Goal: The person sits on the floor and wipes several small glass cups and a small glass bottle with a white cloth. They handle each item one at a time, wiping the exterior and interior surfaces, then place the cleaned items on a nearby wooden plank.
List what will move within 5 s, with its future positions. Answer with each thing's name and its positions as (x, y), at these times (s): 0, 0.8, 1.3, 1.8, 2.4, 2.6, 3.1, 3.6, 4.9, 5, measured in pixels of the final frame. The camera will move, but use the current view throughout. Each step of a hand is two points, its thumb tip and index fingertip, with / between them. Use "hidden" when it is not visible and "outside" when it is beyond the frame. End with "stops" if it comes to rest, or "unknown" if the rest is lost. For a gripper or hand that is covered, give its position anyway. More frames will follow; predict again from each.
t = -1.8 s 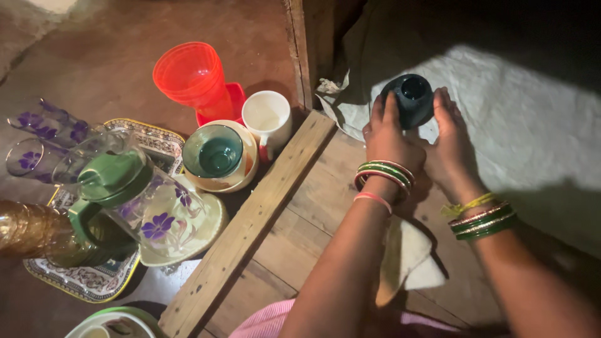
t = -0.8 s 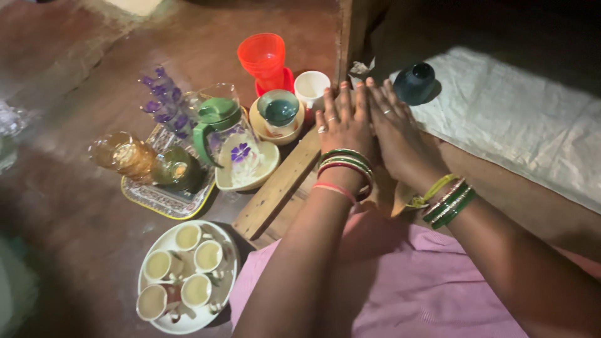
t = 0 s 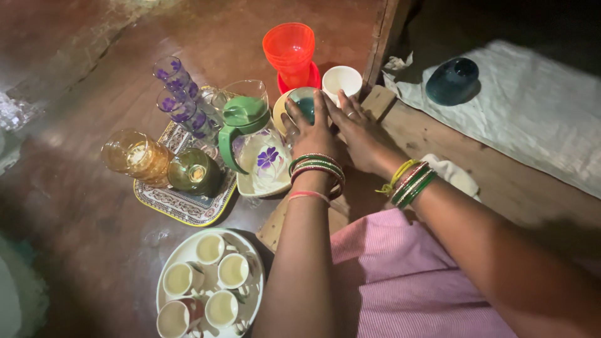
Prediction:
teal glass cup: (304, 105) (311, 105) (334, 85) (407, 114) (435, 145) (443, 148) (474, 164) (453, 139) (460, 156) (461, 157)
white wiping cloth: (451, 176) (451, 176) (451, 176) (451, 176) (475, 191) (501, 158) (501, 174) (499, 126) (489, 137) (496, 141)
left hand: (338, 144)/(316, 89) (335, 142)/(289, 100) (354, 136)/(324, 88) (414, 137)/(407, 128) (438, 148)/(425, 159) (433, 147)/(434, 156) (458, 160)/(460, 172) (430, 142)/(445, 151) (444, 150)/(447, 170) (453, 154)/(453, 173)
right hand: (340, 142)/(325, 94) (339, 141)/(319, 95) (360, 131)/(348, 76) (432, 173)/(450, 104) (474, 201)/(482, 162) (493, 193)/(537, 144) (513, 179)/(518, 140) (478, 190)/(497, 145) (492, 186)/(498, 138) (502, 178)/(513, 132)

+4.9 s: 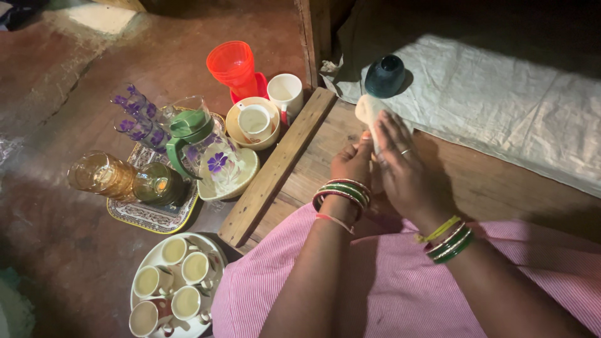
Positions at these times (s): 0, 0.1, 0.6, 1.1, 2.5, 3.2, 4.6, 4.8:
teal glass cup: (378, 137) (378, 138) (400, 139) (389, 132) (393, 136) (372, 137) (363, 138) (363, 138)
white wiping cloth: (370, 115) (379, 117) (413, 150) (396, 115) (420, 154) (385, 164) (380, 169) (381, 173)
left hand: (366, 134)/(373, 151) (373, 136)/(378, 153) (383, 141)/(388, 148) (383, 135)/(389, 126) (367, 133)/(378, 124) (362, 131)/(352, 128) (360, 121)/(360, 114) (359, 122)/(359, 117)
right hand: (382, 154)/(375, 114) (389, 146)/(388, 108) (429, 128)/(405, 118) (399, 142)/(406, 108) (431, 131)/(410, 123) (395, 147)/(384, 136) (380, 164)/(369, 136) (387, 177)/(377, 158)

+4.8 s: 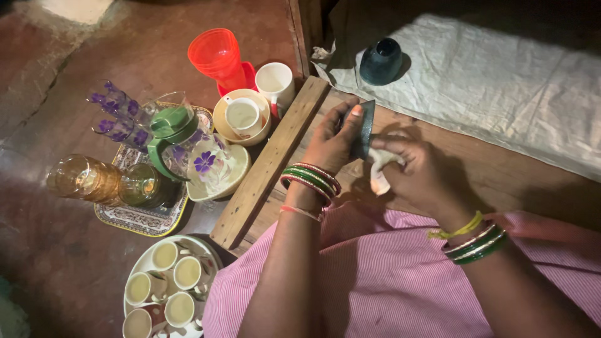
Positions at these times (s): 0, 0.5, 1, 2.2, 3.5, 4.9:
teal glass cup: (362, 129) (359, 130) (360, 137) (366, 138) (345, 128) (347, 133)
white wiping cloth: (382, 167) (379, 166) (376, 166) (379, 161) (378, 143) (377, 147)
left hand: (357, 112)/(357, 106) (352, 108)/(360, 108) (357, 114)/(362, 117) (366, 122)/(369, 117) (346, 115)/(328, 116) (328, 95)/(358, 113)
right hand: (389, 170)/(378, 151) (387, 158)/(373, 154) (379, 176)/(366, 148) (389, 155)/(378, 130) (386, 157)/(381, 127) (374, 158)/(375, 128)

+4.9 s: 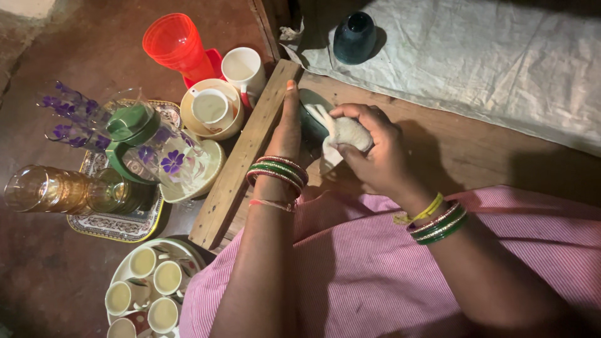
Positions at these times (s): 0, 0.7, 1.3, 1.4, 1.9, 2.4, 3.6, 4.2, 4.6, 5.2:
teal glass cup: (313, 121) (311, 106) (323, 124) (319, 125) (315, 104) (336, 107) (336, 92) (331, 90) (321, 88) (340, 107)
white wiping cloth: (342, 134) (353, 121) (347, 151) (349, 159) (336, 112) (356, 115) (357, 111) (355, 96) (346, 96) (383, 131)
left hand: (287, 83)/(323, 99) (281, 81)/(314, 94) (326, 100)/(323, 112) (323, 93)/(298, 106) (300, 85)/(320, 97) (316, 90)/(327, 118) (310, 95)/(340, 106) (302, 95)/(332, 101) (297, 90)/(326, 99) (303, 87)/(349, 107)
right hand: (340, 146)/(337, 114) (354, 133)/(346, 106) (358, 157)/(346, 137) (344, 149)/(329, 131) (339, 137)/(340, 98) (359, 121)/(364, 84) (361, 120)/(370, 80) (359, 122)/(363, 82) (364, 125)/(351, 93) (392, 109)/(376, 91)

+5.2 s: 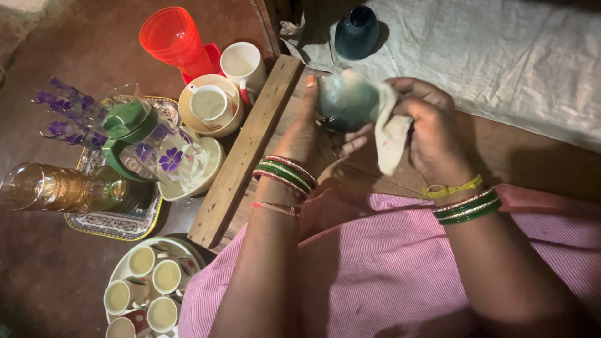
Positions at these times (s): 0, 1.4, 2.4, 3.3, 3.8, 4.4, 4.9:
teal glass cup: (345, 101) (316, 106) (336, 103) (350, 88) (356, 74) (359, 31) (362, 22)
white wiping cloth: (390, 127) (350, 141) (362, 150) stops
left hand: (307, 81)/(354, 101) (310, 83)/(315, 92) (303, 82)/(318, 94) (332, 86)/(322, 68) (340, 105)/(328, 54) (348, 67)/(332, 13) (360, 51)/outside
right hand: (398, 103)/(382, 85) (356, 138)/(340, 127) (359, 112)/(352, 102) (372, 98)/(372, 69) (365, 95)/(378, 55) (368, 53)/(378, 13) (369, 38)/(379, 3)

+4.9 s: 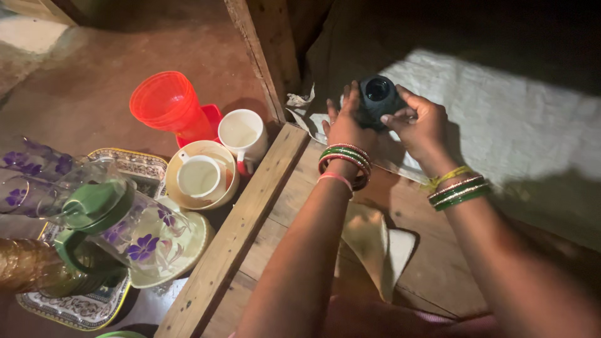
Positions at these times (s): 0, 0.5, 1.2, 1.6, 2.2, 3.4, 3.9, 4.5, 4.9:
left hand: (373, 133)/(354, 81) (376, 127)/(354, 82) (374, 134)/(357, 87) (364, 161)/(368, 105) (304, 219)/(310, 150) outside outside (84, 312)/(14, 277) (110, 297)/(47, 270)
right hand: (384, 122)/(397, 88) (382, 122)/(394, 91) (380, 130)/(403, 91) (375, 163)/(387, 108) (326, 215)/(312, 152) outside outside (73, 301)/(50, 256) (74, 280)/(85, 231)

